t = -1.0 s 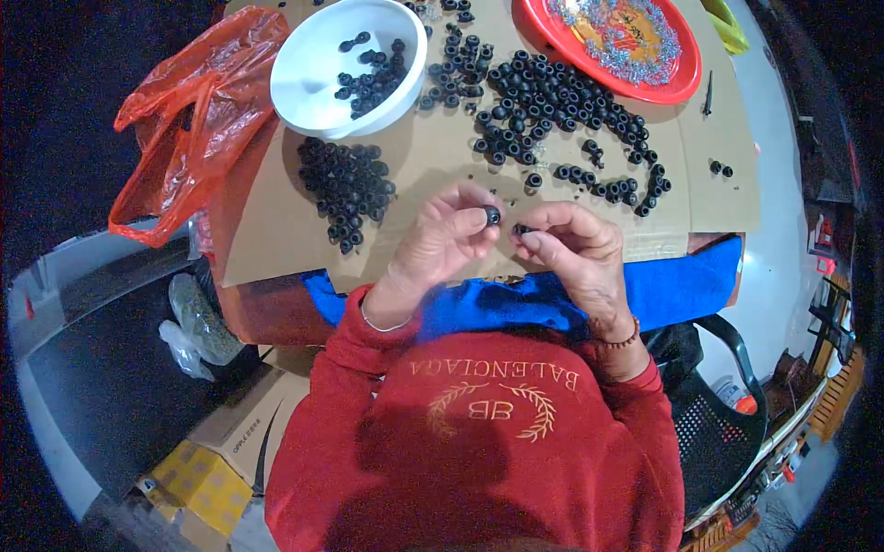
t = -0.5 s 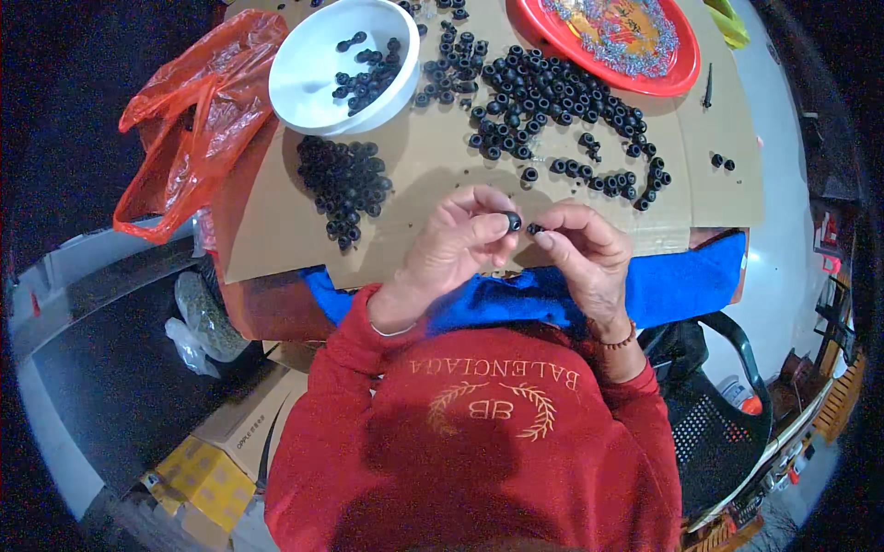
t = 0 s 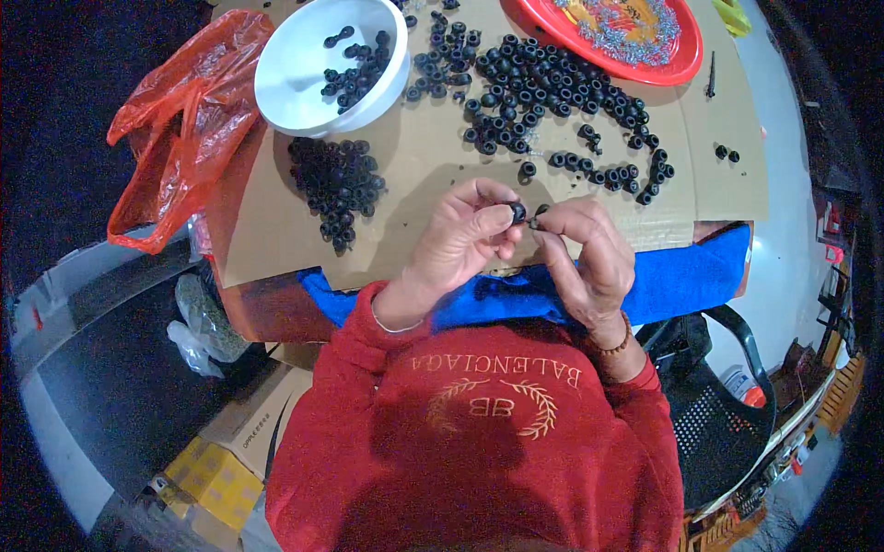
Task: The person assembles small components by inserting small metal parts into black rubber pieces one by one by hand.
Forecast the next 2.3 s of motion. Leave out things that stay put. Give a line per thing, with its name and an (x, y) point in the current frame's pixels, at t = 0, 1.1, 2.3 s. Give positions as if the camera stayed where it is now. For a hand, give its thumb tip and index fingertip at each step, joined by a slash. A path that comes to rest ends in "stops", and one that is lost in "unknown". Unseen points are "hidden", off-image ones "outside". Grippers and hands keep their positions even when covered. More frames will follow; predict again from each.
round black rubber piece: (517, 214) (517, 224) (519, 245)
left hand: (498, 212)/(504, 197) (503, 220)/(511, 204) (513, 247)/(519, 244)
right hand: (545, 232)/(550, 221) (534, 239)/(535, 223) (520, 259)/(532, 245)

